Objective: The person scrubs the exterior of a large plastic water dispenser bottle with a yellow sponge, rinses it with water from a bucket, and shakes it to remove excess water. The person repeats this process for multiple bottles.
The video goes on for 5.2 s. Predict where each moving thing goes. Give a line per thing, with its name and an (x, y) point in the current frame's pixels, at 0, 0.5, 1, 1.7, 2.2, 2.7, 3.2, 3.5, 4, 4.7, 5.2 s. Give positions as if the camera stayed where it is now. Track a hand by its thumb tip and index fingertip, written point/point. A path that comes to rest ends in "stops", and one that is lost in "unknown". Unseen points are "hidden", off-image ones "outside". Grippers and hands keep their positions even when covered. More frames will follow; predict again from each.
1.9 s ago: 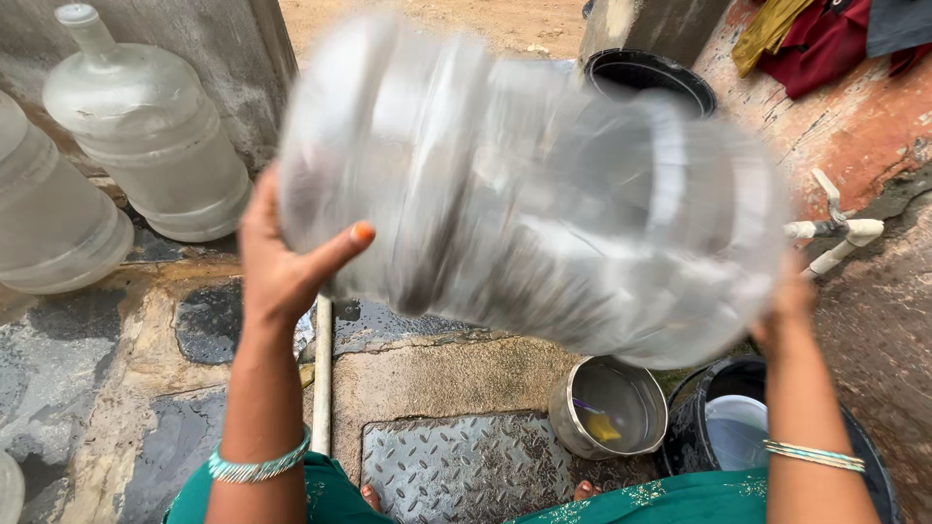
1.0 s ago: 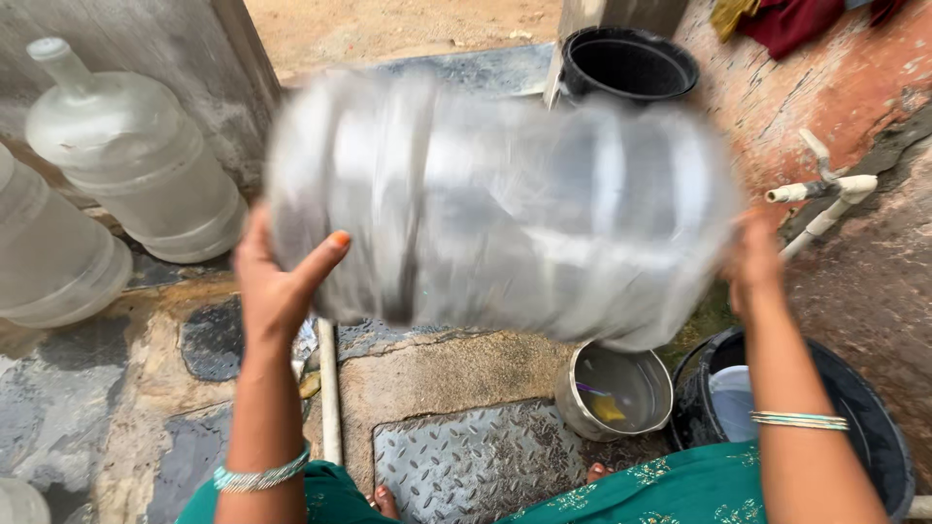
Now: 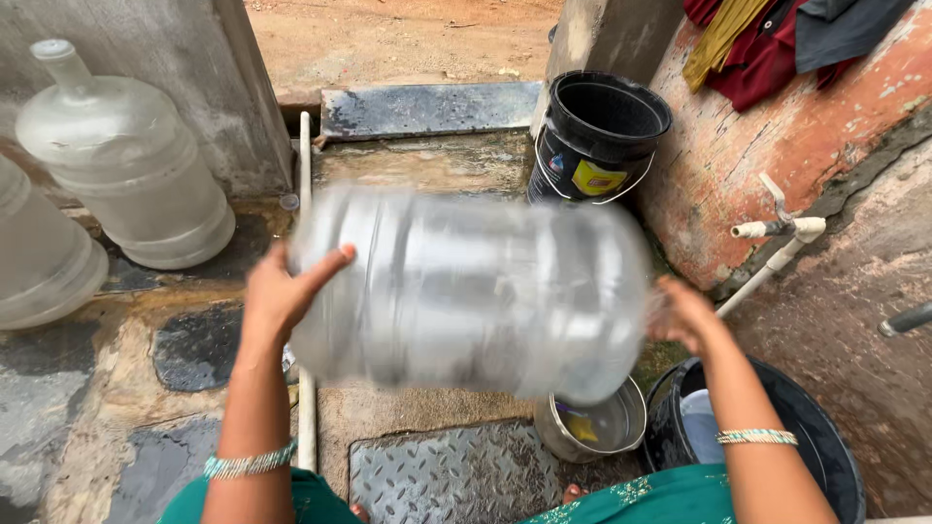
large clear plastic water bottle: (473, 294) (493, 170) (478, 343) (473, 210) (474, 192) (474, 287) (477, 165) (488, 196) (473, 207) (460, 349) (454, 190)
left hand: (345, 259)/(303, 251) (256, 316)/(213, 189) (368, 275)/(321, 295) (313, 257)/(263, 197) (230, 241)/(231, 203) (342, 255)/(308, 247) (206, 246)/(195, 177) (326, 257)/(272, 185) (274, 242)/(261, 202) (348, 275)/(314, 291) (274, 344)/(86, 240)
right hand: (662, 283)/(647, 298) (797, 219)/(758, 211) (654, 290)/(650, 342) (716, 241)/(674, 256) (740, 231)/(717, 227) (661, 278)/(646, 303) (789, 223)/(730, 202) (721, 244)/(680, 249) (719, 237)/(692, 231) (639, 294)/(629, 335) (773, 231)/(703, 232)

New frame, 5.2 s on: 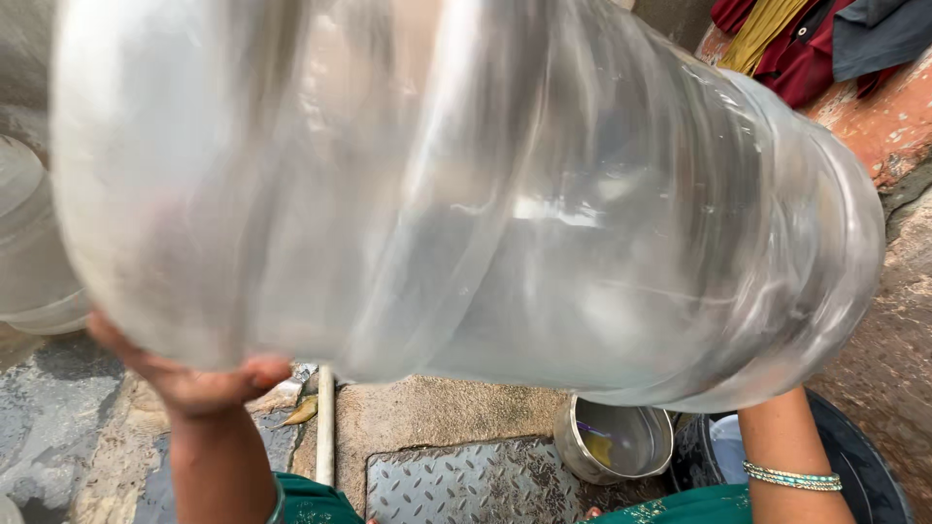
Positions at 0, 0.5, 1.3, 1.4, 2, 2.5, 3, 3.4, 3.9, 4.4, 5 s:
large clear plastic water bottle: (473, 196) (479, 332) (476, 355) (475, 339) (502, 240) (482, 224) (495, 264) (491, 228) (493, 249) (509, 168) (476, 362)
left hand: (290, 353)/(109, 250) (352, 269)/(314, 281) (372, 282)/(328, 290) (361, 273)/(323, 276) (352, 265)/(312, 214) (280, 237)/(272, 210) (360, 259)/(329, 236) (305, 240)/(300, 211) (347, 252)/(321, 231) (265, 268)/(252, 188) (369, 289)/(318, 301)
right hand: (810, 242)/(733, 240) (669, 288)/(657, 315) (654, 312)/(648, 354) (663, 294)/(651, 342) (727, 261)/(694, 275) (733, 249)/(682, 270) (699, 276)/(677, 296) (729, 246)/(698, 250) (703, 263)/(681, 278) (797, 249)/(759, 225) (654, 322)/(647, 346)

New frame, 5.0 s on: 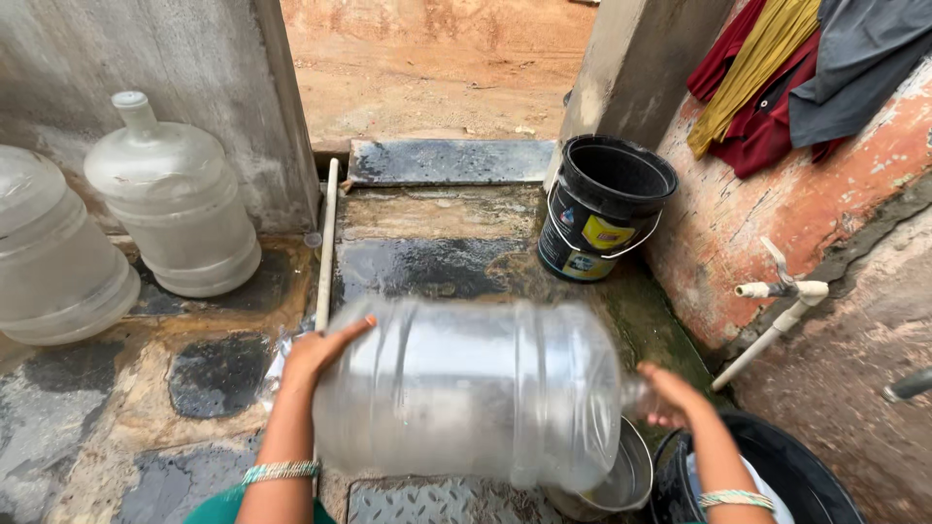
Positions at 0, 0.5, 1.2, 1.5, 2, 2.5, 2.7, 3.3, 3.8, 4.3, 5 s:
large clear plastic water bottle: (470, 392) (583, 177) (760, 175) (767, 219) (760, 268) (705, 175) (667, 241) (702, 287) (609, 266) (705, 155) (669, 274)
left hand: (372, 315)/(322, 325) (471, 234)/(364, 35) (527, 299)/(492, 201) (660, 375)/(623, 320) (654, 394)/(622, 350) (668, 377)/(639, 317) (659, 388)/(630, 331) (646, 385)/(629, 341) (616, 393)/(614, 361) (653, 341)/(651, 313) (602, 363)/(619, 354)
right hand: (645, 360)/(639, 384) (670, 327)/(642, 309) (617, 328)/(597, 313) (641, 349)/(625, 335) (627, 396)/(622, 385) (690, 384)/(668, 352) (656, 357)/(638, 335) (648, 393)/(634, 373) (603, 415)/(590, 402) (671, 363)/(649, 335) (630, 378)/(614, 358)

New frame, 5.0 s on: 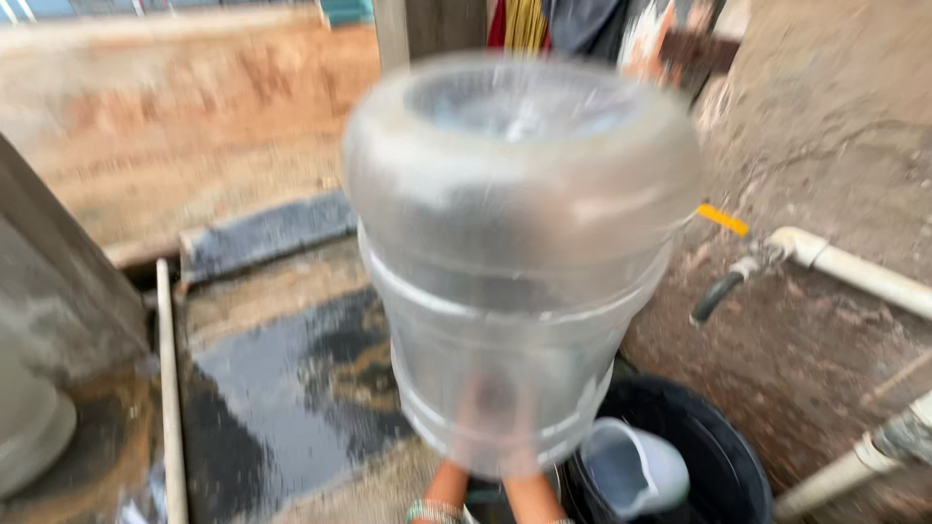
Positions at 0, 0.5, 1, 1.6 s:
large clear plastic water bottle: (517, 269) (479, 259) (344, 221) (330, 400)
left hand: (483, 381)/(500, 364) (491, 384)/(502, 363) (496, 368)/(488, 356) (330, 338)/(375, 325)
right hand: (519, 382)/(502, 368) (520, 383)/(503, 373) (491, 442)/(500, 421) (539, 408)/(531, 393)

